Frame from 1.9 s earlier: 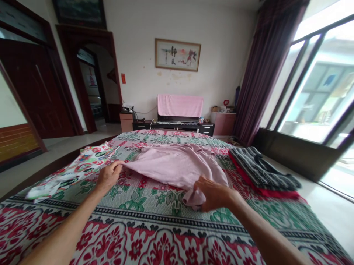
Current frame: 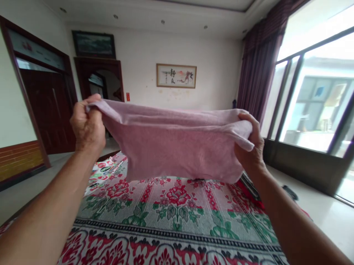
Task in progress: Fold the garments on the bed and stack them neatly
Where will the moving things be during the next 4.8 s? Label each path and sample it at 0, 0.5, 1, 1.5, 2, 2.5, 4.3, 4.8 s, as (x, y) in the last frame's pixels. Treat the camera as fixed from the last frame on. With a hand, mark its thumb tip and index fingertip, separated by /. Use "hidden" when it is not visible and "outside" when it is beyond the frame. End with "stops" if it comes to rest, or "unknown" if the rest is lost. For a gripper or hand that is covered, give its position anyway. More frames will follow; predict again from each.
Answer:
light pink T-shirt: (178, 146) (170, 173) (182, 163) (181, 165) (172, 165) (169, 172) (164, 128) (167, 172)
right hand: (229, 132)/(240, 115) (227, 152)/(226, 138) (205, 154)/(204, 144) (196, 184)/(196, 178) (203, 175)/(200, 179) (192, 179)/(194, 178) unknown

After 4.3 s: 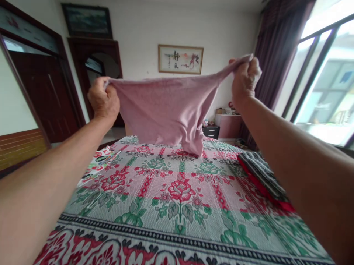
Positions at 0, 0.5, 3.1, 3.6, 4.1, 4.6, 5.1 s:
light pink T-shirt: (166, 112) (169, 163) (171, 172) (171, 172) (172, 176) (174, 176) (175, 174)
left hand: (110, 87)/(110, 82) (121, 168)/(125, 167) unknown

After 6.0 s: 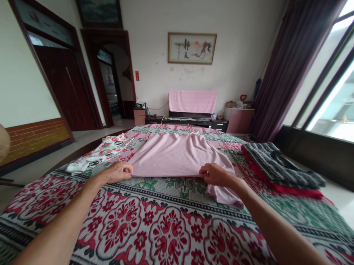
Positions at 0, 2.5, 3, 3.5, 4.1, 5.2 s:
right hand: (208, 178)/(199, 178) (217, 150)/(223, 156) (217, 149)/(222, 153) (219, 161)/(219, 154) (234, 181)/(238, 188) (218, 201)/(208, 199)

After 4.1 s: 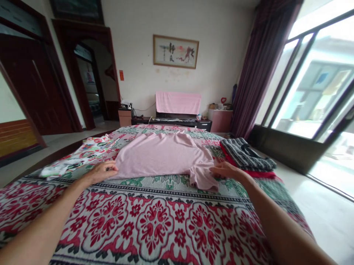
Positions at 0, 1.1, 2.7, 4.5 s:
light pink T-shirt: (165, 155) (164, 155) (163, 146) (164, 158)
left hand: (115, 172)/(116, 172) (114, 177)/(115, 174) (125, 156)/(123, 151) (125, 162)/(127, 162)
right hand: (212, 171)/(216, 176) (199, 188)/(191, 188) (203, 145)/(204, 148) (195, 163)/(192, 164)

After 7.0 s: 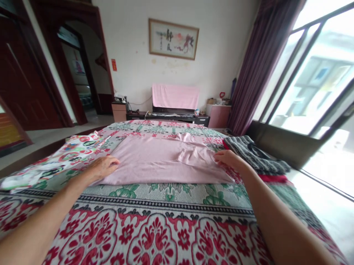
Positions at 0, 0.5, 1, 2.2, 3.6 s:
left hand: (116, 166)/(119, 165) (116, 166)/(119, 164) (117, 167)/(121, 164) (127, 168)/(133, 167) (101, 165)/(102, 165)
right hand: (215, 158)/(215, 159) (218, 169)/(224, 174) (221, 169)/(219, 169) (197, 151)/(198, 150) (182, 160)/(177, 161)

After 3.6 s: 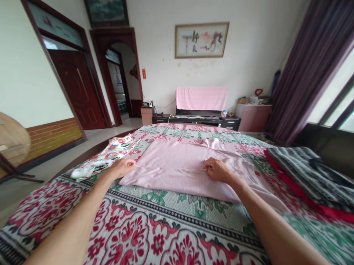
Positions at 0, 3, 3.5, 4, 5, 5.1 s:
left hand: (134, 166)/(134, 167) (129, 168)/(126, 165) (122, 170)/(120, 168) (140, 173)/(140, 170) stops
right hand: (211, 170)/(205, 171) (287, 215)/(275, 209) (288, 218)/(277, 210) (259, 188)/(264, 197) (233, 162)/(232, 164) (234, 162)/(234, 164)

